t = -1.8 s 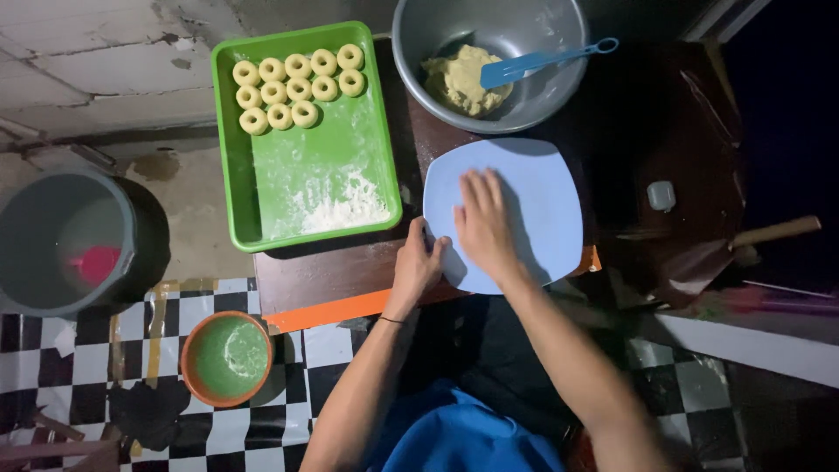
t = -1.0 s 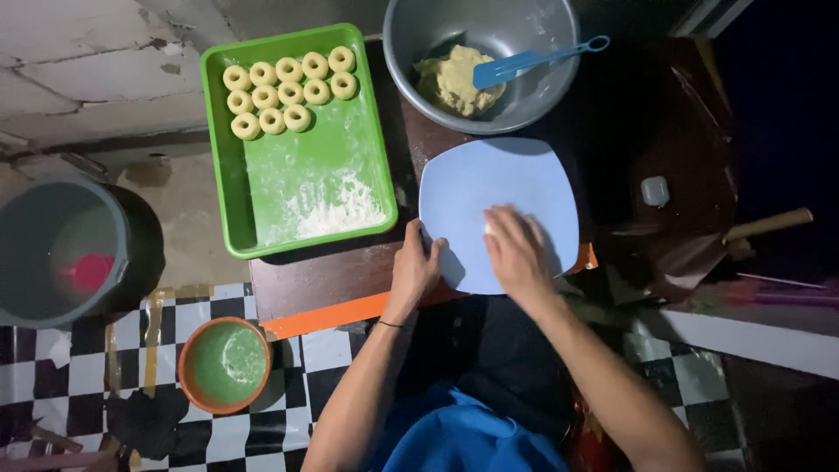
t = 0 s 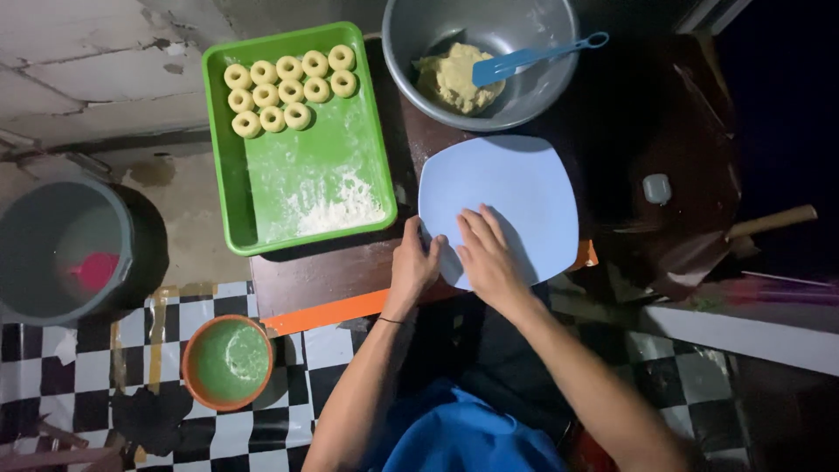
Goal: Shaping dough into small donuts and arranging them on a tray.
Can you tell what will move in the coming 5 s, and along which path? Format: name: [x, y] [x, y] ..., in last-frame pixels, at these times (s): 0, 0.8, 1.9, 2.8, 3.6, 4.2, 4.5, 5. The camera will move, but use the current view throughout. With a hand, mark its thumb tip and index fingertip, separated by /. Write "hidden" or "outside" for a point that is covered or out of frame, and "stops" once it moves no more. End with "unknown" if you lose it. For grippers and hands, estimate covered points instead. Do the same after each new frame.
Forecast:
small pale yellow dough ball: hidden [511, 203] [517, 249] [501, 251] [497, 209] [495, 216] stops
left hand: [441, 239]/[423, 221] [441, 236]/[423, 221] [502, 264]/[502, 227] [503, 259]/[502, 237] [434, 235]/[428, 222] [426, 242]/[420, 225] stops
right hand: [458, 245]/[458, 217] [499, 198]/[520, 170] [543, 247]/[521, 227] [508, 273]/[519, 241] [508, 208]/[508, 189] [488, 234]/[506, 192] [486, 237]/[504, 192] [485, 239]/[492, 202]

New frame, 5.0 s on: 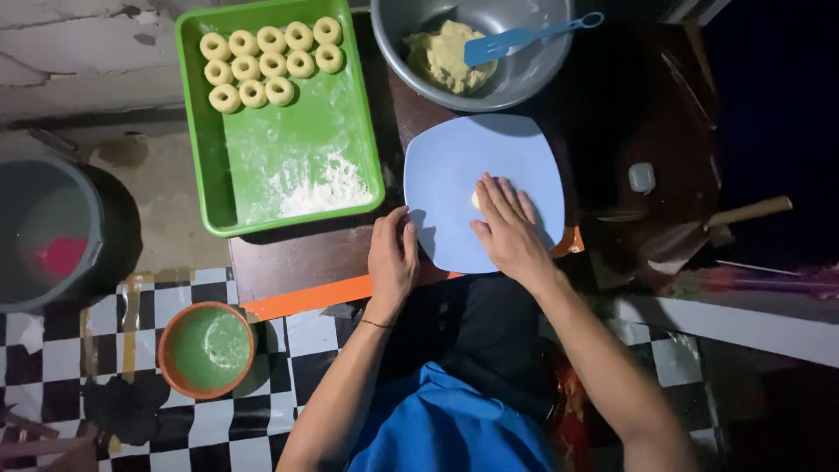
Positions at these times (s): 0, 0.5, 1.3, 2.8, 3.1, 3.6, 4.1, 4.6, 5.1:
small pale yellow dough ball: [478, 199] [483, 192] [466, 235] [431, 224] [439, 239] [342, 211] [255, 182] [280, 178] [313, 151]
left hand: [412, 225]/[409, 208] [413, 225]/[409, 207] [438, 203]/[485, 222] [414, 181]/[459, 149] [408, 195]/[463, 163] [344, 216]/[344, 206] [247, 185]/[260, 181] [272, 180]/[286, 176] [310, 149]/[320, 150]
right hand: [471, 222]/[479, 184] [467, 208]/[488, 175] [453, 255]/[482, 181] [423, 272]/[431, 206] [431, 254]/[445, 217] [376, 209]/[366, 187] [353, 194]/[350, 189] [353, 194]/[353, 194] [351, 173]/[354, 172]

